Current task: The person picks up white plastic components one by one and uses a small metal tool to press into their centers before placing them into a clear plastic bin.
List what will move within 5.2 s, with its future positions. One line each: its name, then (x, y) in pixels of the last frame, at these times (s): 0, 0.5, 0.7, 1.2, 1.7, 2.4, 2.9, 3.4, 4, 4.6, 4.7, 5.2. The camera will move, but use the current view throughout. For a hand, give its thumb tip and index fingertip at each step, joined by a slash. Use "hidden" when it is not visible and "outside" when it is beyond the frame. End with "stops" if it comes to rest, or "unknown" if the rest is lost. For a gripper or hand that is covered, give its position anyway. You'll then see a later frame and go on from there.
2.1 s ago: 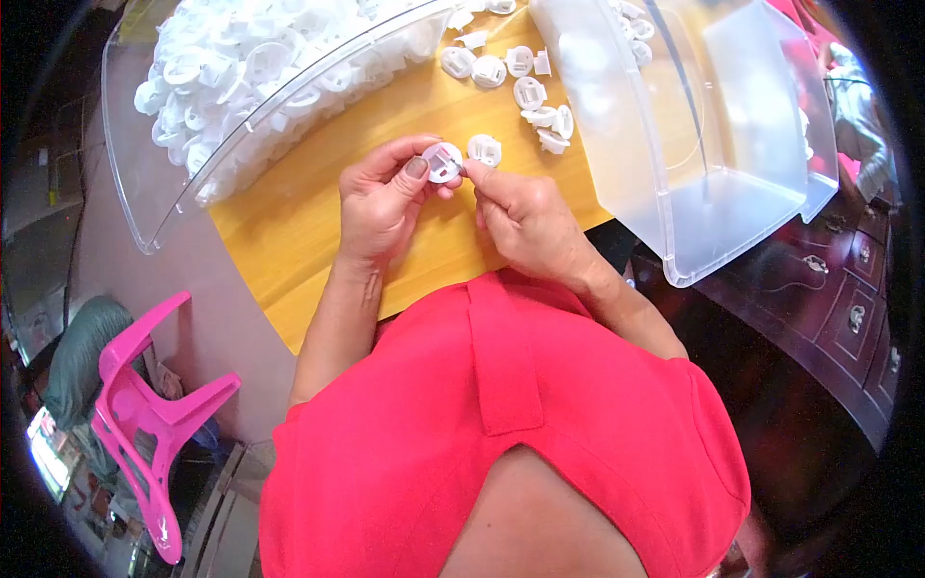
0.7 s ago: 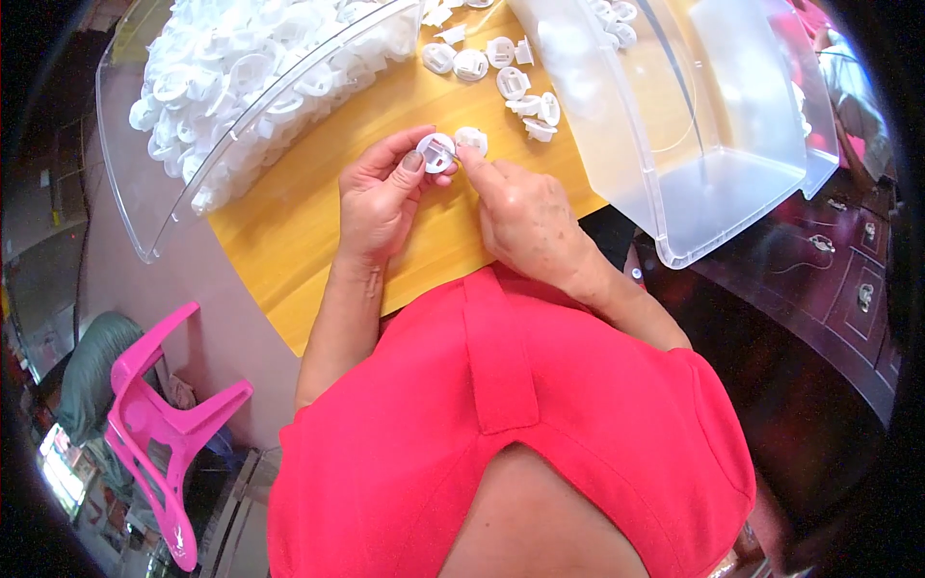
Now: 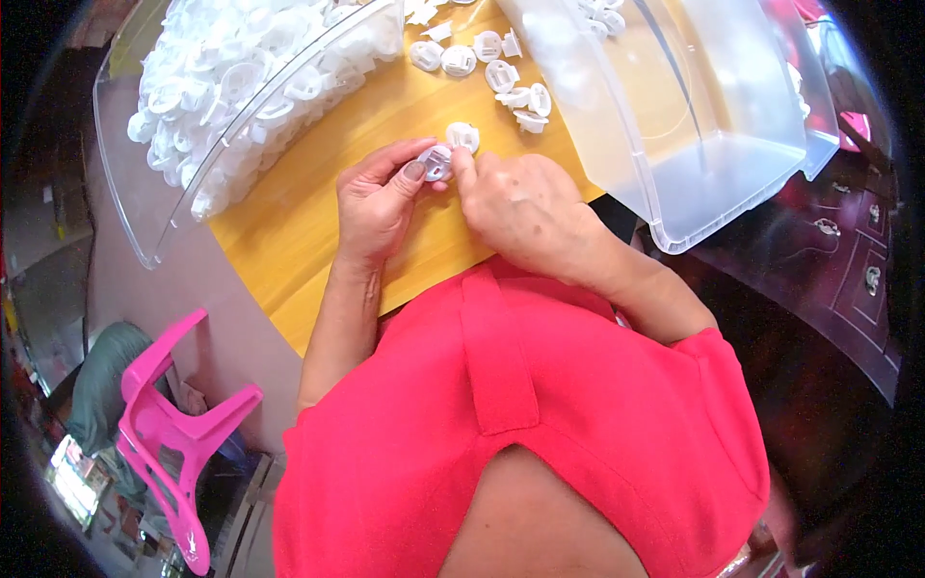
left hand: (423, 165)/(433, 145) (408, 155)/(425, 132) (407, 155)/(422, 131) (414, 164)/(425, 139) (411, 158)/(426, 135) (413, 162)/(425, 139) (425, 170)/(433, 151) (392, 154)/(418, 134) (399, 162)/(425, 139) (416, 165)/(429, 141) stops
right hand: (489, 192)/(468, 154) (483, 186)/(468, 137) (480, 182)/(466, 135) (474, 183)/(468, 147) (470, 193)/(463, 152) (480, 191)/(467, 142) (479, 188)/(482, 175) (488, 196)/(466, 160) (502, 189)/(471, 150) (487, 197)/(471, 157) stops

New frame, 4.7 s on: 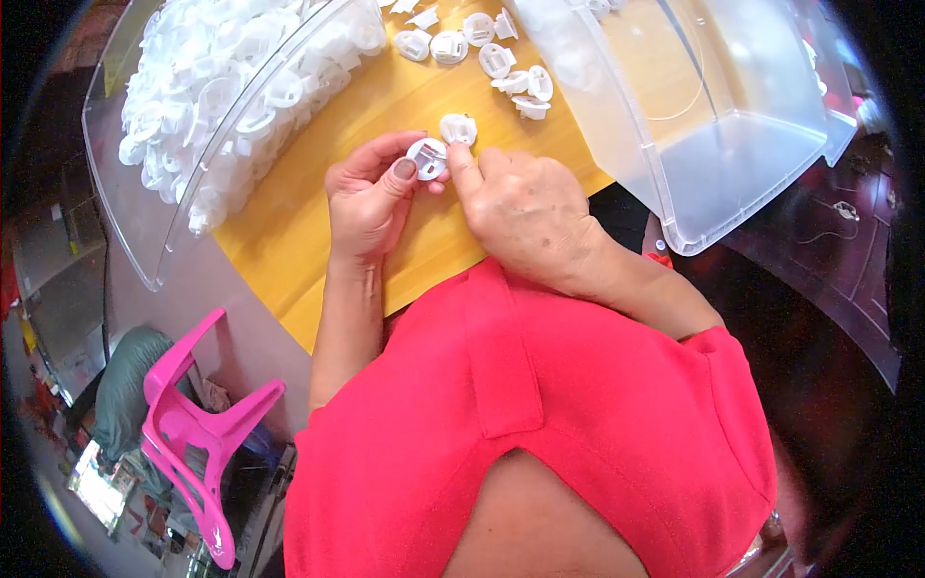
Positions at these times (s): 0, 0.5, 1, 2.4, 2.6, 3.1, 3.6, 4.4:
small thin metal tool: (442, 159) (444, 153) (449, 150) (453, 167) (454, 178) (452, 166) (442, 171) (450, 181)
left hand: (409, 164)/(422, 137) (410, 160)/(423, 128) (414, 163)/(417, 127) (428, 166)/(429, 142) (440, 161)/(438, 144) (405, 155)/(425, 137) (396, 150)/(427, 138) (421, 161)/(437, 152)
right hand: (483, 191)/(465, 152) (486, 185)/(467, 155) (478, 185)/(471, 169) (492, 188)/(469, 148) (492, 187)/(472, 154) (504, 191)/(472, 152) (481, 199)/(461, 161) (486, 194)/(476, 168)

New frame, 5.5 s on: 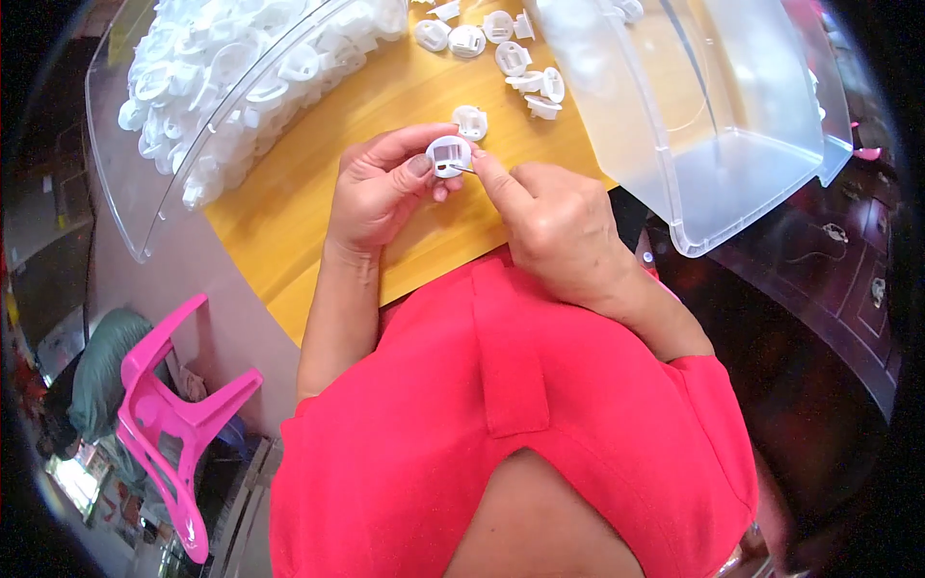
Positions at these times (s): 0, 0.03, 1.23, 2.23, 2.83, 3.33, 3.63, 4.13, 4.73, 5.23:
round white plastic component: (448, 156) (450, 156) (445, 148) (451, 152) (455, 152) (454, 152) (457, 154) (440, 149) (459, 156) (358, 113)
small thin metal tool: (467, 171) (467, 171) (472, 151) (468, 163) (469, 166) (467, 167) (467, 166) (468, 172) (473, 159) (490, 145)
left hand: (421, 162)/(449, 131) (424, 163)/(450, 131) (425, 156)/(448, 125) (440, 176)/(446, 133) (447, 172)/(455, 136) (448, 166)/(456, 136) (453, 166)/(462, 140) (418, 150)/(436, 127) (443, 162)/(454, 139) (361, 153)/(351, 121)
right hand: (524, 203)/(483, 156) (522, 203)/(481, 159) (511, 187)/(502, 164) (513, 197)/(494, 163) (509, 195)/(494, 172) (500, 184)/(477, 174) (499, 185)/(475, 183) (501, 201)/(498, 197) (508, 198)/(504, 179) (525, 189)/(515, 156)

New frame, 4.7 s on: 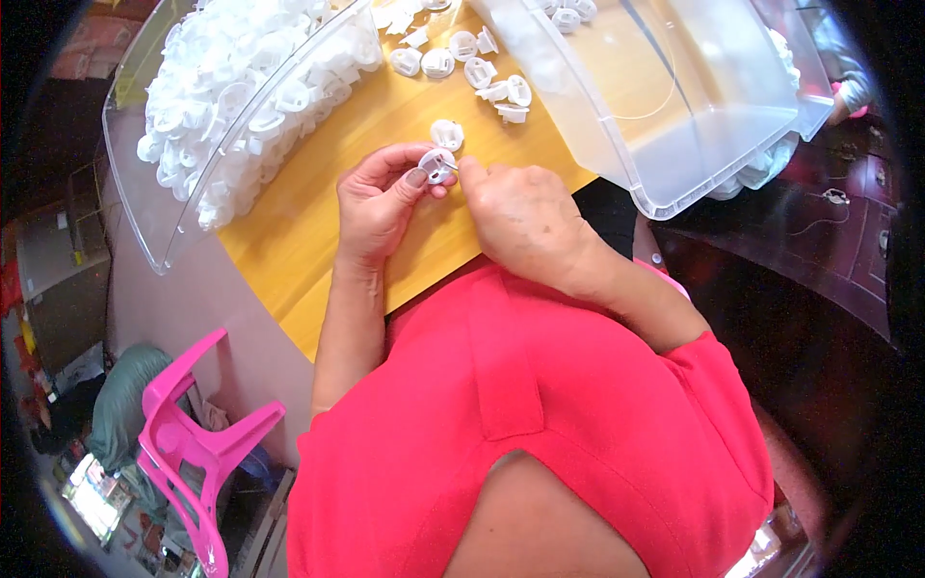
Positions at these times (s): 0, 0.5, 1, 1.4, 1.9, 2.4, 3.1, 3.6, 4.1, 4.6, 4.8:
round white plastic component: (438, 166) (337, 132) hidden hidden hidden hidden hidden hidden hidden hidden hidden
round white plastic component: (447, 134) (447, 134) (446, 128) (440, 155) (432, 154) (407, 141) (407, 153) (407, 151) (410, 152) stops
small thin metal tool: (452, 168) (465, 152) (443, 108) (438, 128) (443, 126) (427, 136) (427, 159) (428, 156) stops
left hand: (424, 172)/(433, 151) (344, 165)/(331, 138) (346, 164)/(335, 138) (429, 158)/(437, 137) (407, 153)/(424, 135) (391, 150)/(401, 121) (381, 154)/(401, 127) (381, 152)/(402, 127) (388, 154)/(407, 128) stops
right hand: (488, 200)/(482, 182) (502, 189)/(489, 159) (458, 135)/(468, 130) (446, 156)/(447, 153) (445, 152)/(450, 153) (432, 157)/(425, 161) (462, 185)/(436, 150) (464, 183)/(434, 147) (479, 183)/(438, 145) (470, 179)/(439, 146) (473, 180)/(441, 148)

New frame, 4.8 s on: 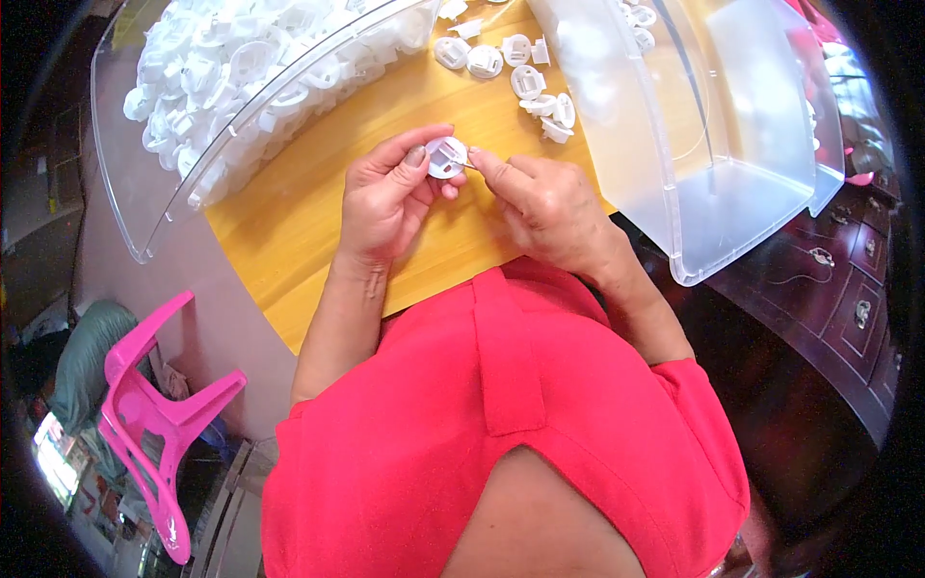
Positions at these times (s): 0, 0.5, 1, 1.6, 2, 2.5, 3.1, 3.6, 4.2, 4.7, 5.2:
small thin metal tool: (467, 165) (469, 161) (475, 162) (474, 162) (472, 162) (477, 149) (472, 148) (469, 154) (467, 152) (468, 149) (467, 157)
left hand: (418, 152)/(447, 130) (419, 151)/(448, 129) (428, 152)/(454, 131) (437, 158)/(456, 134) (439, 160)/(456, 137) (431, 152)/(446, 125) (435, 153)/(447, 127) (437, 156)/(450, 130) unknown
right hand: (502, 197)/(476, 158) (505, 194)/(480, 156) (512, 195)/(482, 157) (517, 194)/(482, 148) (503, 195)/(476, 151) (512, 185)/(495, 147) (510, 187)/(485, 141) stops

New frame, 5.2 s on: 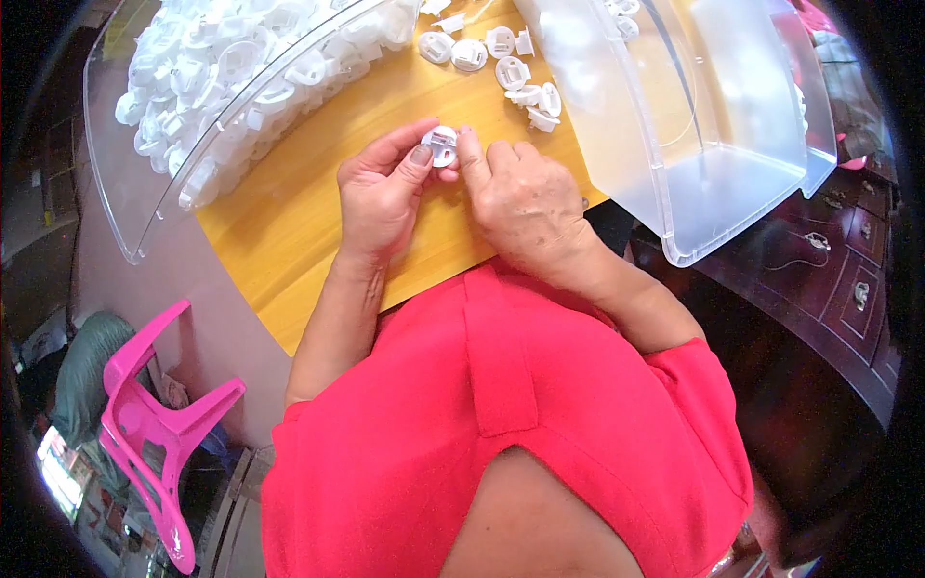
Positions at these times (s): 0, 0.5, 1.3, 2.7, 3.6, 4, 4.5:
round white plastic component: (441, 146) (445, 164) (447, 156) (444, 145) (452, 153) (465, 156) (445, 153)
small thin metal tool: (454, 149) (460, 165) (462, 159) (461, 152) (463, 168) (470, 178) (468, 156)
left hand: (426, 149)/(436, 125) (432, 163)/(444, 144) (428, 157)/(445, 136) (432, 155)/(436, 130) (441, 157)/(445, 137) (459, 158)/(461, 142) (420, 145)/(444, 129)
right hand: (488, 179)/(474, 135) (502, 185)/(500, 170) (498, 192)/(486, 148) (482, 188)/(479, 172) (493, 190)/(486, 155) (501, 190)/(494, 155) (502, 182)/(496, 177)

